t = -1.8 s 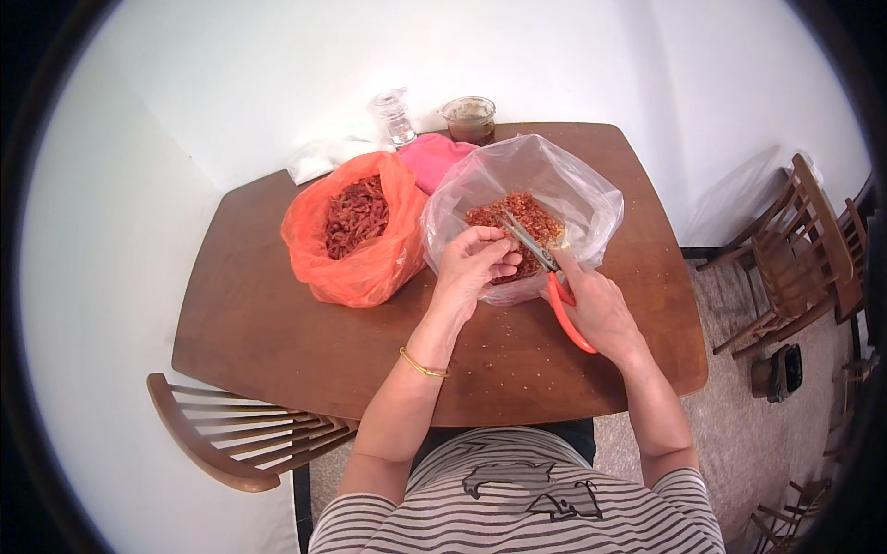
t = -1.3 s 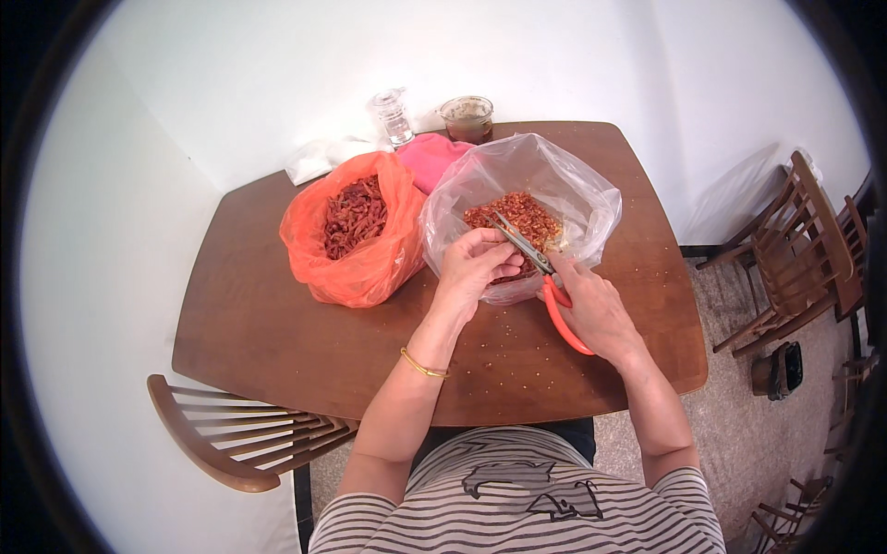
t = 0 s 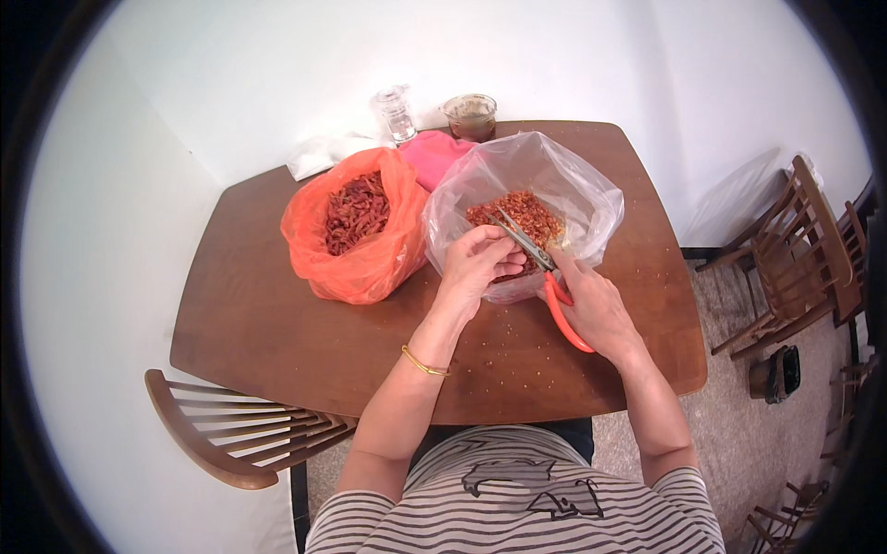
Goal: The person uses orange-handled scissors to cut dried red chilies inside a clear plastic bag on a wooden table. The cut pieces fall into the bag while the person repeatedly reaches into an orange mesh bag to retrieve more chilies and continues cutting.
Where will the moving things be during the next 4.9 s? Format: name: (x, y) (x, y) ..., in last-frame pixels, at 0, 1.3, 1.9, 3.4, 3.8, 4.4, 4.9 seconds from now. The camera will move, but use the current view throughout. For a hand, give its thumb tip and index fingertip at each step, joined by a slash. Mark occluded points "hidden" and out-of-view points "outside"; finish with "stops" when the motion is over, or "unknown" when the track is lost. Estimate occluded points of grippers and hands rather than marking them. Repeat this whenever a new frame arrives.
dried red chilies: hidden hidden hidden hidden (364, 209) (345, 200) (501, 222)
left hand: (509, 238)/(513, 237) (506, 235)/(508, 234) (507, 236)/(510, 233) (363, 202)/(361, 199) (362, 216)/(363, 210) (347, 197)/(345, 183) (500, 224)/(499, 212)

